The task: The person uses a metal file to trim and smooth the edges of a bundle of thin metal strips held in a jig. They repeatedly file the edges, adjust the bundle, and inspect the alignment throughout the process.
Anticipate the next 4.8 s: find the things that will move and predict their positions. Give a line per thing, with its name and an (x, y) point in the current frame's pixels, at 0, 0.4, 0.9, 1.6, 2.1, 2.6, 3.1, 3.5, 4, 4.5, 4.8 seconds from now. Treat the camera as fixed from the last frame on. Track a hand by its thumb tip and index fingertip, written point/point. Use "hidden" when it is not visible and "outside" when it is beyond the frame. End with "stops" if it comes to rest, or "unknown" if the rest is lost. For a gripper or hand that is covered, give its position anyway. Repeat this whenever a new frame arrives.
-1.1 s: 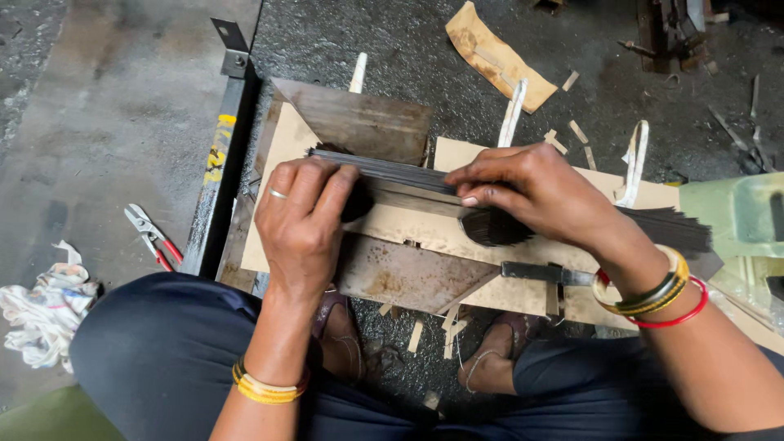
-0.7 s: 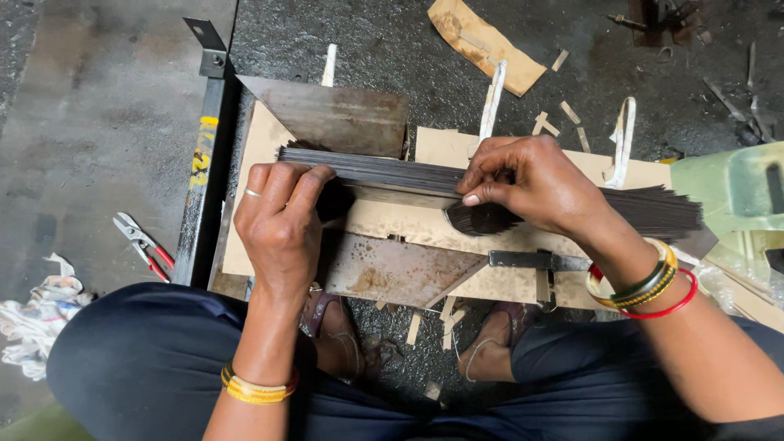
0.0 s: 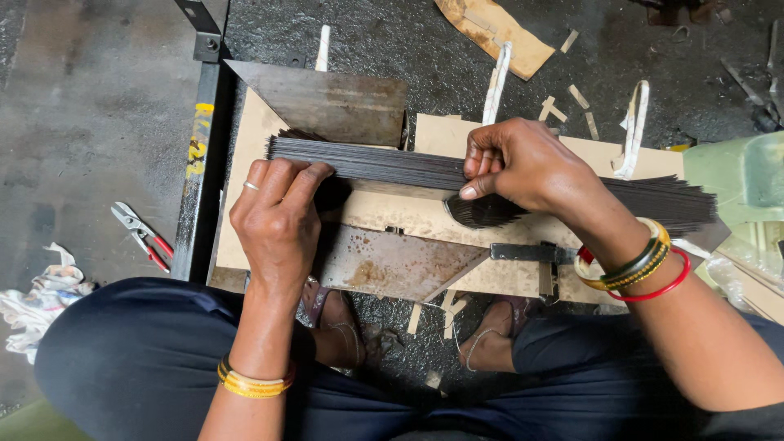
rusty metal plate with angled ends: (392, 265) (392, 265) (392, 265) (367, 254) (379, 252) (381, 253) (386, 261) (374, 262) (375, 288) (454, 226) (416, 98)
knife-like file with black handle: (548, 254) (548, 254) (548, 254) (548, 254) (548, 254) (548, 254) (548, 254) (548, 254) (548, 254) (548, 254) (546, 272)
left hand: (308, 186)/(323, 164) (322, 187)/(328, 169) (292, 204)/(296, 178) (279, 243)/(296, 211) (298, 238)/(311, 229) (304, 239)/(307, 225) (270, 239)/(255, 182) (295, 245)/(296, 204) (283, 234)/(239, 170) (385, 252)/(370, 235) (368, 190)/(367, 173)
right hand: (464, 198)/(477, 178) (464, 200)/(486, 161) (447, 226)/(457, 200) (408, 294)/(402, 227) (415, 291)/(405, 220) (409, 293)/(404, 221) (422, 315)/(426, 231) (399, 311)/(419, 228) (414, 325)/(439, 247) (542, 278)/(567, 261) (564, 284)/(543, 253)

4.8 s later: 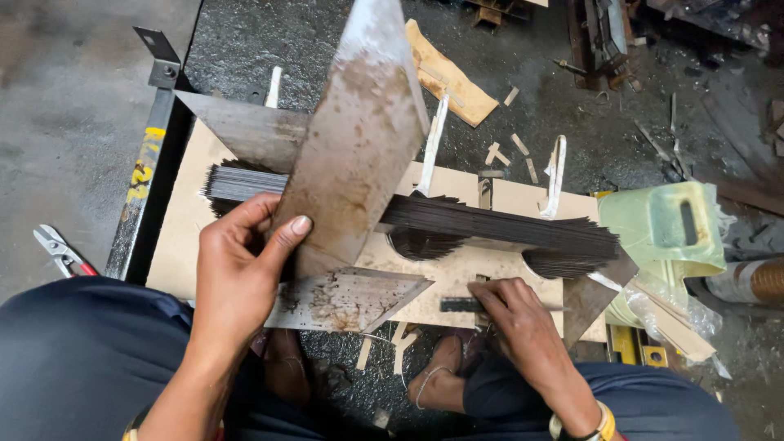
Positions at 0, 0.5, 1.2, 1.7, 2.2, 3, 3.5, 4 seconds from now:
rusty metal plate with angled ends: (355, 141) (302, 117) (313, 127) (591, 213) (552, 236) (524, 247) stops
knife-like file with black handle: (480, 305) (539, 225) (469, 227) (490, 282) (522, 261) (713, 285) (713, 277) (674, 281)
left hand: (306, 222)/(307, 206) (274, 201)/(279, 183) (276, 207)/(279, 187) (449, 234)/(466, 208) (452, 238)/(482, 220) (464, 245)/(499, 219) (473, 247)/(501, 222) (477, 243)/(504, 222)
right hand: (496, 317)/(477, 287) (537, 230)/(566, 216) (480, 235)/(474, 216) (489, 270)/(497, 270) (510, 261)/(525, 256) (701, 278)/(719, 283) (699, 271)/(716, 270) (677, 280)/(681, 278)

